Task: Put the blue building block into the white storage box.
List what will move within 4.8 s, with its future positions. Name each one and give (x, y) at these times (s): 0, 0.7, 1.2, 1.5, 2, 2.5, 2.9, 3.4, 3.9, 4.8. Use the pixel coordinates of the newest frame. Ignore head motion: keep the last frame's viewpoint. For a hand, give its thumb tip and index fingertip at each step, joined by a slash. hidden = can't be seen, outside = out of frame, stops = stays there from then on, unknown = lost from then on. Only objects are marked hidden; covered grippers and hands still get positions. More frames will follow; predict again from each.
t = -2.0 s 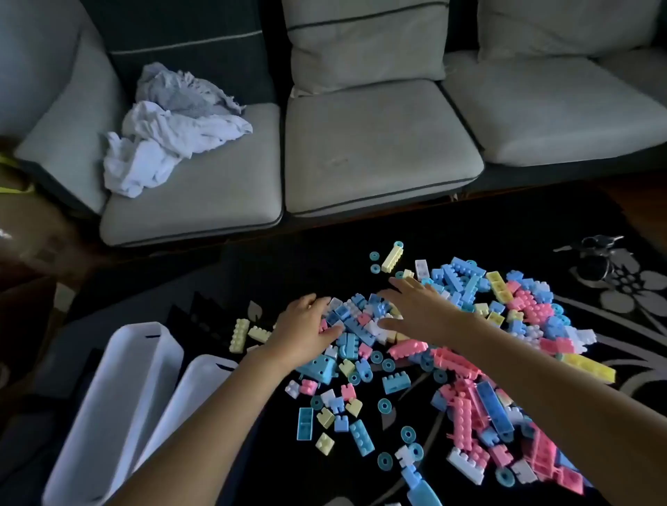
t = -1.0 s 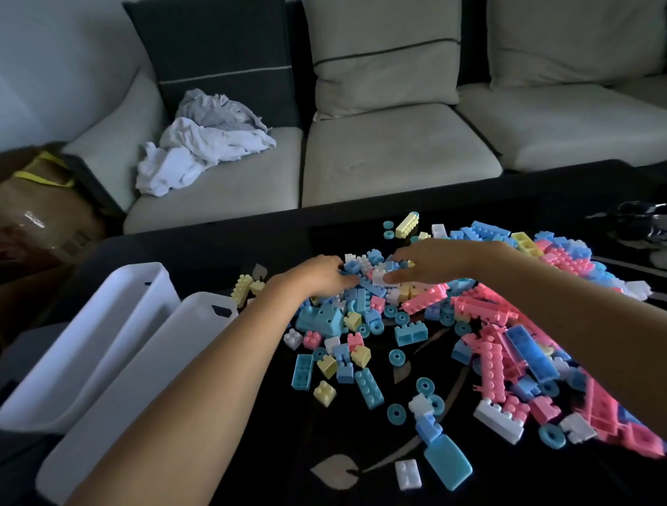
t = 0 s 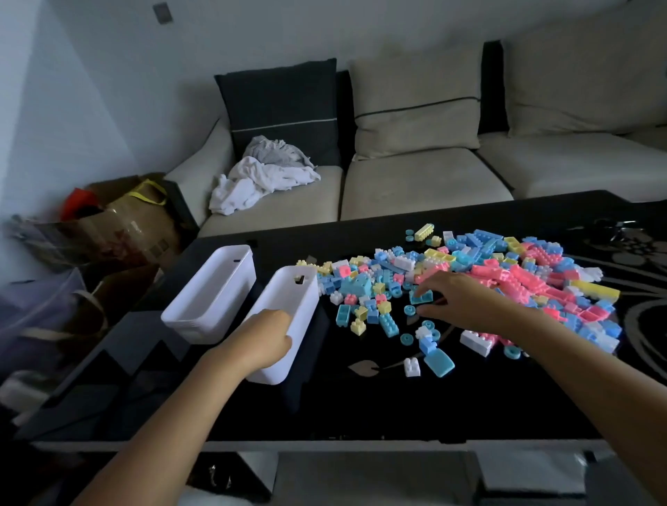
white storage box: (283, 318) (259, 319) stops
long teal studded brick: (389, 326) (392, 327) (377, 284) (293, 288) (254, 344) stops
smooth curved teal block: (439, 362) (439, 347) (451, 324) (430, 320) (341, 281) (267, 330) (267, 330) (267, 330) (267, 330) hidden
teal rectangular brick: (343, 315) (343, 315) (343, 315) (343, 315) (343, 315) (343, 315) (343, 315) (338, 310) (334, 304) (260, 335)
left hand: (285, 332)/(274, 337) (381, 331)/(404, 313) (382, 288)/(377, 275) (298, 290)/(290, 285) (270, 294)/(264, 286) (242, 319)/(247, 302) (233, 295)/(232, 279) (349, 325)/(361, 297) (336, 305)/(342, 285) (250, 320)/(242, 330)
right hand: (414, 311)/(411, 296) (430, 359)/(427, 330) (443, 328)/(447, 328) (423, 319)/(428, 320) (329, 296)/(339, 289) (262, 314)/(263, 296) (324, 266)/(322, 267) (442, 340)/(414, 315) (422, 328)/(415, 318) (255, 294)/(248, 298)

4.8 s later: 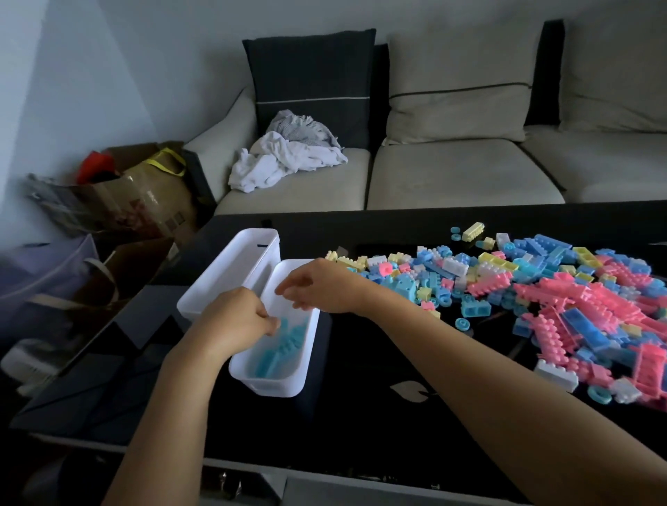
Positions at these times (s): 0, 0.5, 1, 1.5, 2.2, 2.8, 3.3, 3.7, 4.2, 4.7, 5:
large teal block: (397, 289) (397, 289) (406, 290) (413, 260) (381, 266) (269, 359) (262, 361) (262, 361) (262, 361) hidden hidden
small teal ring: (389, 331) (389, 331) (389, 331) (389, 331) (389, 331) (389, 331) (389, 331) (389, 331) (384, 320) (358, 255) hidden
left hand: (280, 321)/(270, 332) (360, 285)/(370, 268) (406, 295)/(417, 275) (416, 272)/(409, 247) (382, 248)/(396, 259) (281, 340)/(276, 341) (272, 296)/(261, 302) (381, 333)/(397, 309) (387, 320)/(382, 313) (356, 251)/(367, 247) (349, 272)/(344, 273)
right hand: (289, 291)/(278, 294) (434, 293)/(411, 290) (471, 331)/(438, 322) (450, 350)/(432, 350) (462, 350)/(447, 355) (365, 283)/(368, 274) (315, 257)/(308, 255) (451, 277)/(424, 275) (448, 305)/(421, 293) (454, 312)/(439, 305) (454, 312)/(445, 306)

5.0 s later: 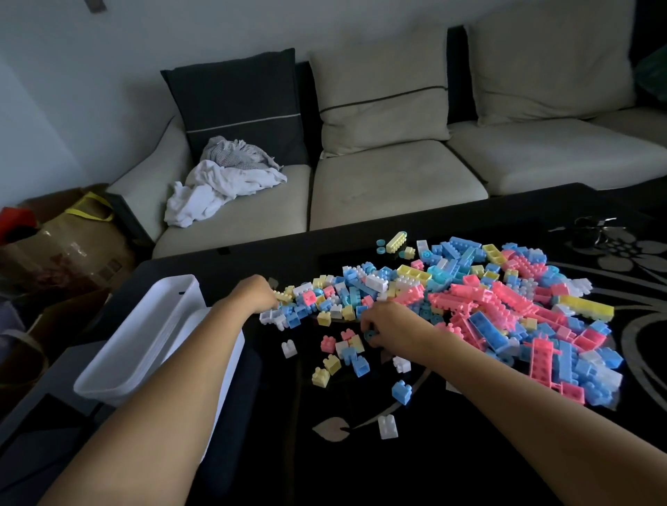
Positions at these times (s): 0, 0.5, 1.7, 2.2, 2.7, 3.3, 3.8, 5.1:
left hand: (273, 307)/(267, 310) (277, 307)/(270, 303) (170, 365)/(187, 366) (269, 301)/(279, 291) (291, 306)/(298, 292) (281, 292)/(295, 285) (305, 278)/(293, 284) (313, 286)/(305, 292)
right hand: (374, 333)/(366, 328) (384, 336)/(378, 333) (213, 335)/(201, 335) (344, 284)/(341, 285) (383, 304)/(358, 286) (348, 300)/(343, 296) (367, 314)/(349, 307) (362, 296)/(363, 285)

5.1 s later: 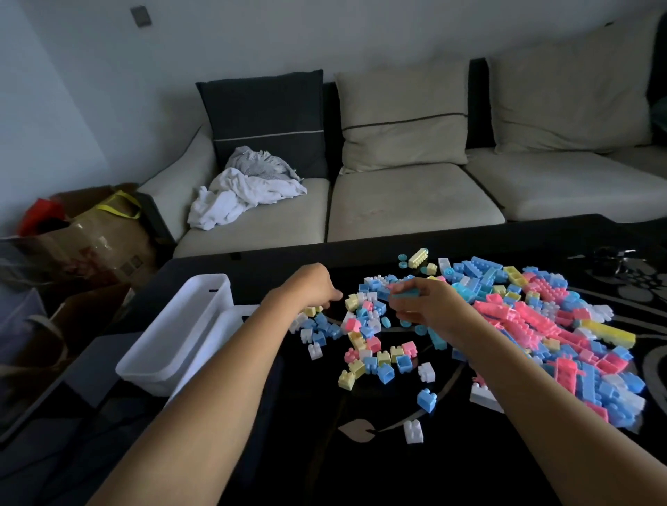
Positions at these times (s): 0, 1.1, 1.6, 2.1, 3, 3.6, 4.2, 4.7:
left hand: (341, 292)/(332, 298) (242, 331)/(232, 338) (358, 303)/(361, 299) (359, 308)/(366, 307) (328, 308)/(337, 305) (219, 365)/(227, 359) (221, 313)/(222, 304) (374, 298)/(379, 290)
right hand: (390, 304)/(391, 294) (286, 304)/(278, 301) (418, 328)/(411, 316) (403, 333)/(376, 315) (407, 319)/(397, 323) (334, 299)/(322, 296) (263, 303)/(256, 306) (425, 317)/(421, 313)

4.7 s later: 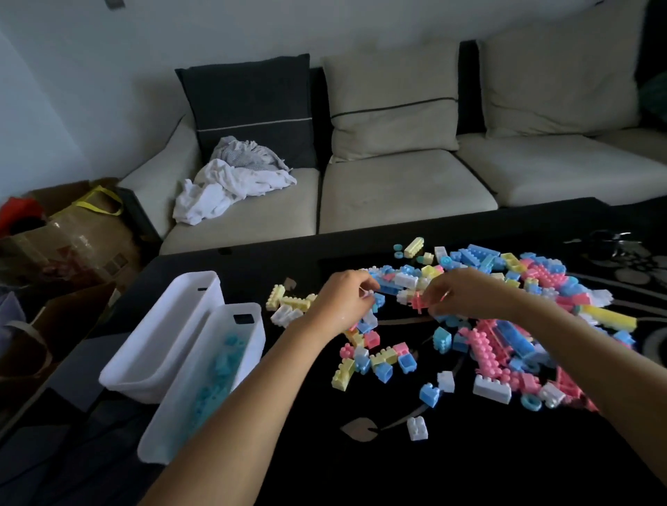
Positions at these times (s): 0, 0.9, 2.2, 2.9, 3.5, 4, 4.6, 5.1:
teal three-stud brick: (442, 340) hidden hidden (461, 286) (275, 310) hidden hidden hidden
left hand: (374, 292)/(379, 283) (360, 327)/(366, 319) (364, 291)/(363, 291) (381, 314)/(372, 310) (226, 360)/(209, 379) (212, 337)/(213, 346) (436, 302)/(443, 283) (424, 310)/(427, 293)
right hand: (428, 310)/(423, 306) (432, 300)/(428, 307) (464, 308)/(458, 318) (432, 264)/(431, 269) (256, 306)/(255, 309) (246, 309)/(240, 314) (478, 292)/(469, 288) (459, 311)/(458, 310)

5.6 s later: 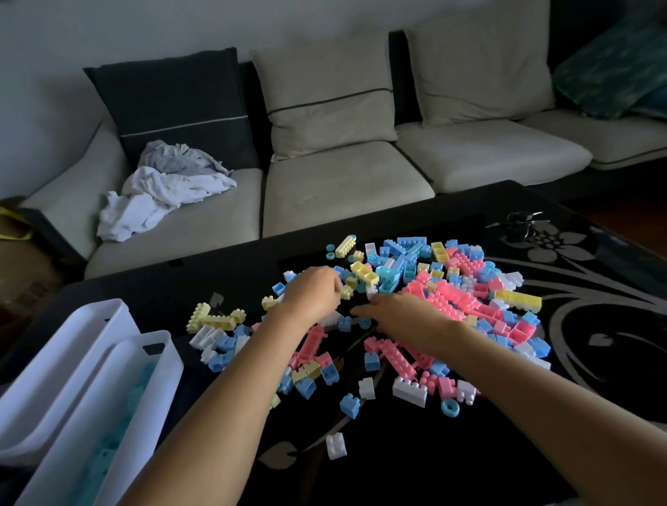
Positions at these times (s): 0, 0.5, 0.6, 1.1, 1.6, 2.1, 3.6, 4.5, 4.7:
left hand: (334, 290)/(340, 293) (363, 285)/(365, 268) (365, 286)/(365, 278) (351, 282)/(351, 281) (148, 391)/(155, 383) (90, 437)/(84, 426) (383, 350)/(385, 320) (364, 311)/(370, 300) (355, 322)/(360, 316)
right hand: (383, 315)/(348, 304) (382, 318)/(367, 324) (374, 311)/(359, 310) (392, 265)/(373, 268) (236, 320)/(221, 320) (96, 348)/(115, 353) (428, 355)/(416, 345) (470, 290)/(465, 294) (431, 313)/(423, 297)

